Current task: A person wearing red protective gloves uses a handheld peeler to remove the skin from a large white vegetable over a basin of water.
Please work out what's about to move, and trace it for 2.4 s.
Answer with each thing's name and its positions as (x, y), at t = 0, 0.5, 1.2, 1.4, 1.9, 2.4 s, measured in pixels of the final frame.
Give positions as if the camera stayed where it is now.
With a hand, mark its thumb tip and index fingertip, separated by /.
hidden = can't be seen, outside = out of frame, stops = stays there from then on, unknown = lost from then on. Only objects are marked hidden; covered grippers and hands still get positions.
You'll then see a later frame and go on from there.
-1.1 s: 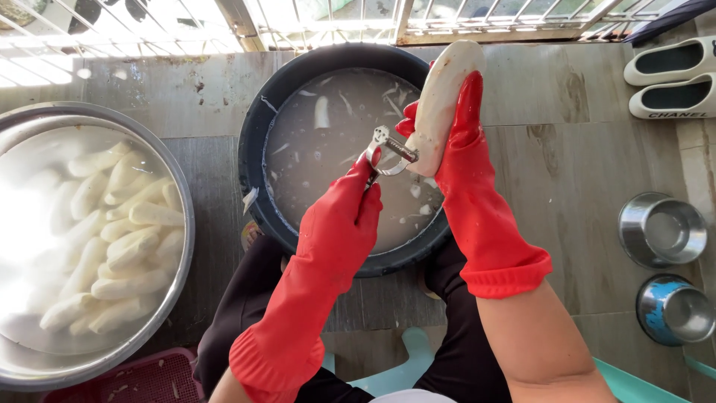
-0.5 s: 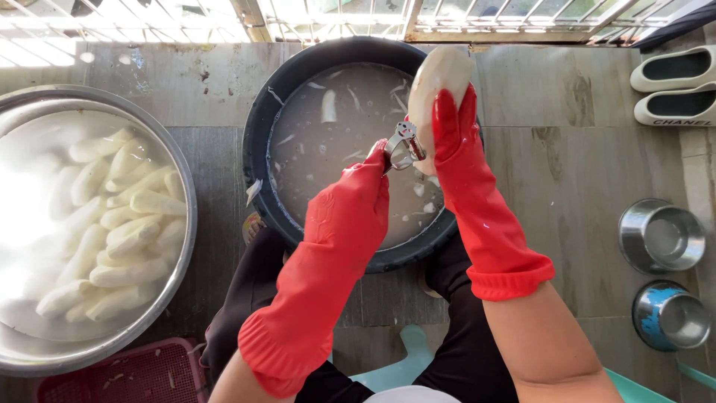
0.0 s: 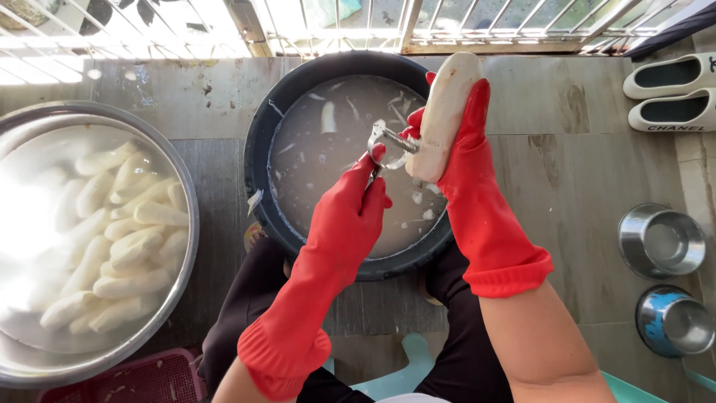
large white root vegetable: (444, 114) (433, 115) (423, 115) (443, 107) (443, 116) (447, 120)
metal handheld peeler: (387, 149) (386, 148) (404, 161) (402, 177) (413, 159) (413, 158)
left hand: (374, 185)/(381, 152) (372, 185)/(378, 160) (396, 181)/(388, 202) (387, 192)/(375, 212) (400, 184)/(393, 202) (398, 181)/(393, 200)
right hand: (466, 107)/(434, 82) (467, 95)/(421, 81) (444, 104)/(419, 80) (474, 93)/(447, 70) (483, 99)/(438, 77) (500, 89)/(440, 78)

